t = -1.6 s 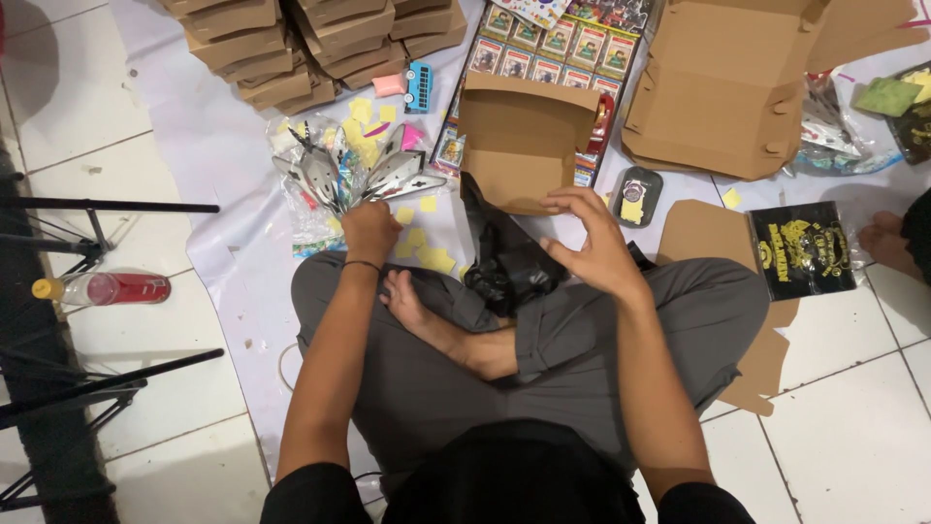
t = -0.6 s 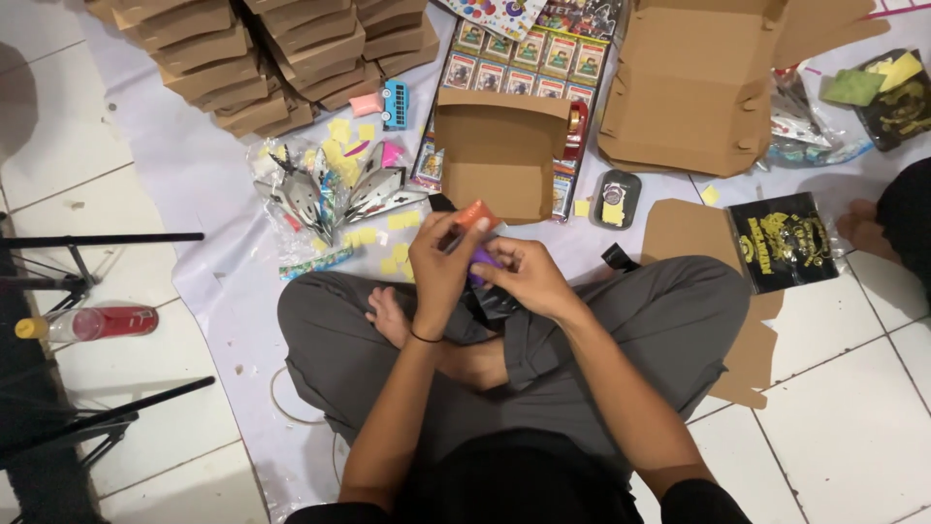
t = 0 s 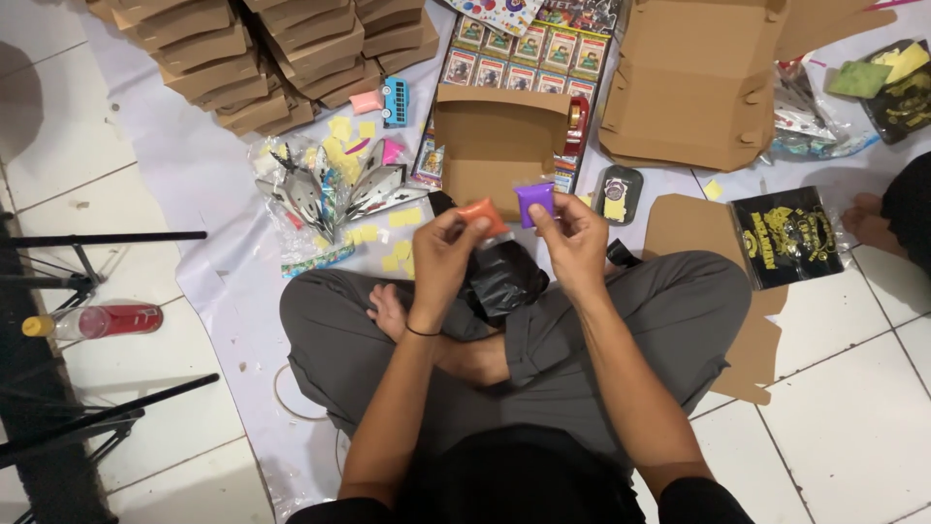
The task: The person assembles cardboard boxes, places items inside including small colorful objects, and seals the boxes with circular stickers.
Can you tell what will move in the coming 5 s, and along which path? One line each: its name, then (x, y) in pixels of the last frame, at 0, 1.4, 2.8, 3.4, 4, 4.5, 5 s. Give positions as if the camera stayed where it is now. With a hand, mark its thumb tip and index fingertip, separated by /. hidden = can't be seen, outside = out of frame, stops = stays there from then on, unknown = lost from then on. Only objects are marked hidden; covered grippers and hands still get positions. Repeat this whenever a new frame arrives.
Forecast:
orange clay packet: (482, 218) (509, 211) (517, 222) (578, 186) (580, 185) (502, 259) (508, 236)
purple clay packet: (535, 202) (524, 191) (516, 204) (565, 169) (568, 167) (487, 264) (494, 242)
black plastic bag: (503, 274) (503, 274) (503, 274) (490, 250) (490, 252) (478, 230) (453, 208)
left hand: (491, 221)/(484, 216) (507, 223)/(484, 221) (507, 224)/(496, 205) (519, 273)/(510, 273) (488, 248)/(492, 235) (460, 230)/(471, 208) (472, 237)/(487, 221)
right hand: (532, 210)/(533, 203) (526, 216)/(532, 183) (509, 232)/(522, 198) (578, 190)/(592, 163) (582, 191)/(592, 165) (508, 262)/(493, 223) (515, 227)/(504, 203)

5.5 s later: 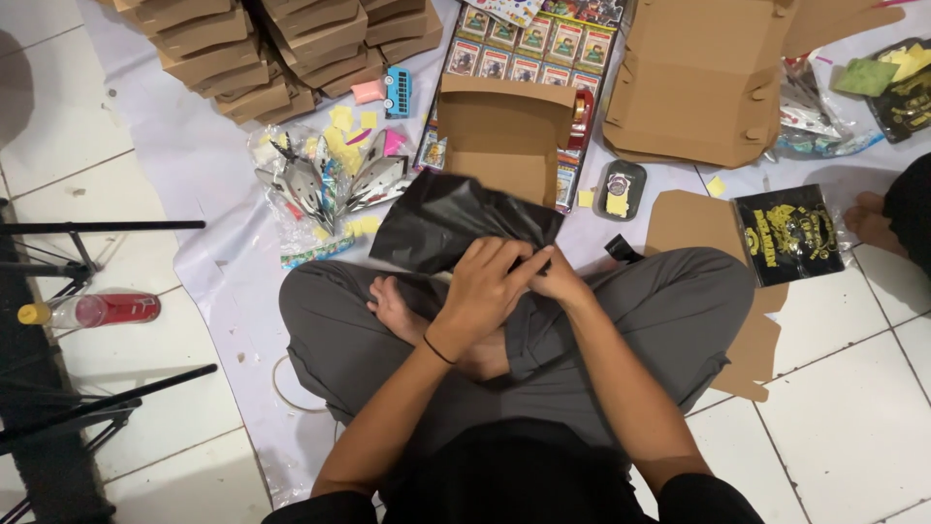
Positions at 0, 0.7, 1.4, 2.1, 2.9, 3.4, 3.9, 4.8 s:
black plastic bag: (465, 221) (576, 201) (568, 223) (569, 244) (570, 238) (564, 243) (473, 169) (521, 196)
left hand: (534, 266)/(552, 249) (536, 263)/(555, 254) (614, 327)/(623, 303) (532, 213)/(523, 186) (536, 223)/(502, 155) (534, 220)/(516, 201) (424, 182)/(429, 182) (503, 224)/(507, 215)
right hand: (523, 272)/(521, 253) (538, 280)/(535, 259) (586, 370)/(579, 344) (605, 357)/(591, 330) (619, 336)/(597, 312) (597, 224)/(574, 209) (653, 175)/(628, 188) (514, 241)/(518, 220)

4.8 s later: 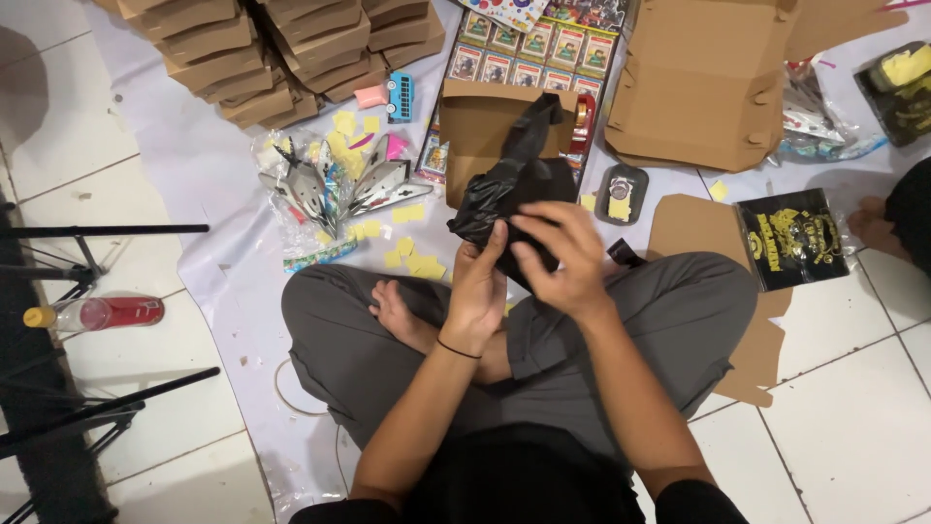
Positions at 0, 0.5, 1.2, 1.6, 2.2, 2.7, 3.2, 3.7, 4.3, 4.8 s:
black plastic bag: (516, 196) (500, 212) (523, 249) (523, 262) (514, 248) (499, 249) (506, 233) (520, 238) (518, 240) (504, 227)
left hand: (499, 225)/(504, 216) (486, 230)/(497, 230) (537, 271)/(510, 175) (526, 232)/(517, 238) (520, 227)/(514, 246) (493, 206)/(499, 227) (493, 212)/(496, 221) (525, 226)/(521, 229) (532, 247)/(522, 235) (508, 237)/(504, 238)
right hand: (510, 242)/(513, 220) (510, 236)/(510, 208) (534, 232)/(555, 198) (537, 228)/(550, 193) (523, 220)/(534, 200) (519, 238)/(502, 227) (543, 217)/(539, 205) (545, 212)/(540, 206) (537, 216)/(538, 196) (524, 230)/(519, 207)

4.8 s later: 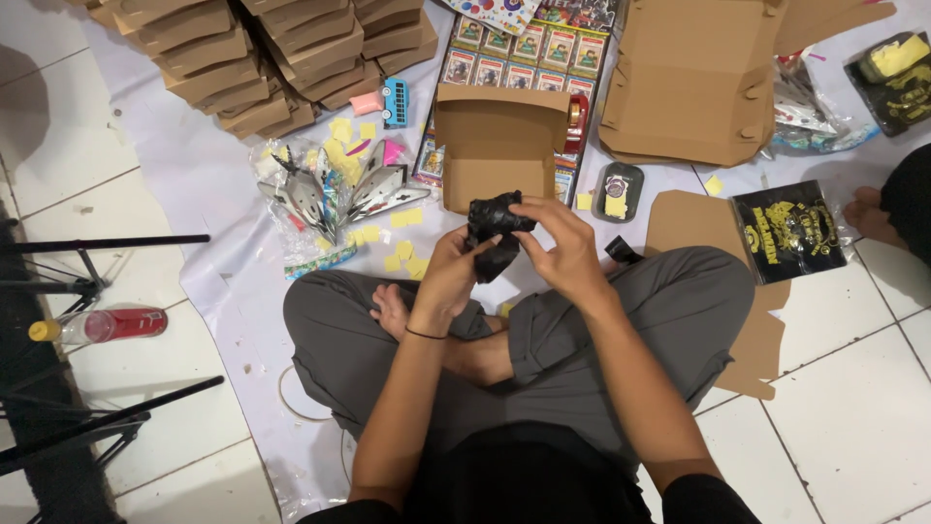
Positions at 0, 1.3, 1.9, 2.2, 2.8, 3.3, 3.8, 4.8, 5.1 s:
black plastic bag: (496, 227) (493, 228) (503, 189) (502, 193) (501, 192) (498, 190) hidden hidden hidden
small brown cardboard box: (500, 148) (500, 148) (500, 148) (500, 148) (500, 148) (487, 162) (498, 171) stops
left hand: (501, 237)/(497, 238) (489, 220)/(486, 201) (492, 197)/(502, 177) (487, 193)/(500, 177) (496, 198)/(496, 196) (491, 200)/(493, 198) (485, 209)/(491, 205) (447, 181)/(444, 192) (450, 183)/(445, 196)
right hand: (515, 230)/(510, 207) (504, 239)/(496, 221) (505, 194)/(514, 174) (502, 198)/(508, 179) (590, 117)/(584, 130) (540, 102)/(551, 141) (550, 160)/(558, 154) (545, 170)/(556, 168) (545, 163)/(557, 164)

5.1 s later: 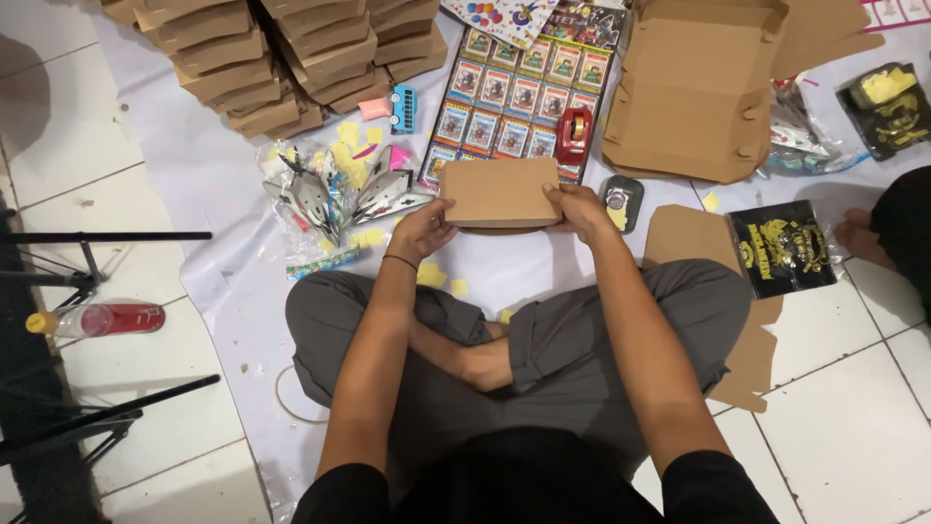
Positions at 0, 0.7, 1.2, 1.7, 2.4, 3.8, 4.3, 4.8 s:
small brown cardboard box: (500, 194) (493, 184) (493, 180) (492, 174) (493, 172) (494, 154) (488, 171) (486, 172)
left hand: (453, 200)/(447, 212) (453, 194)/(441, 206) (449, 193)/(441, 202) (449, 191)/(441, 201) (444, 191)/(440, 186) (482, 186)/(429, 172) (480, 195)/(428, 193) (493, 196)/(453, 198)
right hand: (547, 184)/(558, 185) (547, 180)/(551, 194) (543, 182)/(546, 193) (544, 183)/(545, 188) (553, 185)/(553, 188) (551, 159)/(554, 163) (541, 174)/(545, 180) (538, 172)/(544, 180)

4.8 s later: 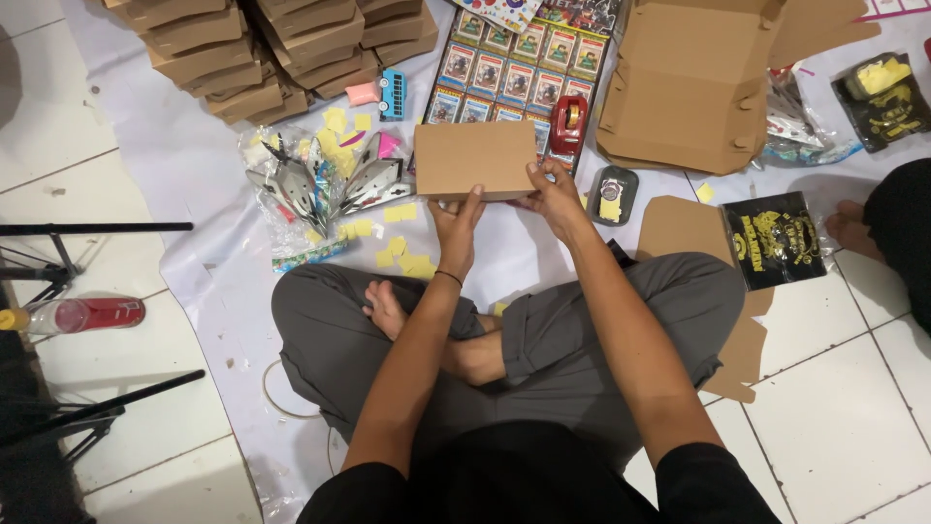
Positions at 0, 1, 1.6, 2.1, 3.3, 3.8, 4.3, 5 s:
left hand: (483, 184)/(441, 186) (481, 187)/(475, 186) (469, 185)/(472, 176) stops
right hand: (530, 160)/(536, 169) (539, 157)/(545, 164) (566, 137)/(570, 135) (570, 135)/(570, 136) (562, 145)/(565, 149) (563, 155)/(566, 153) (554, 141)/(553, 137) (491, 181)/(504, 173)

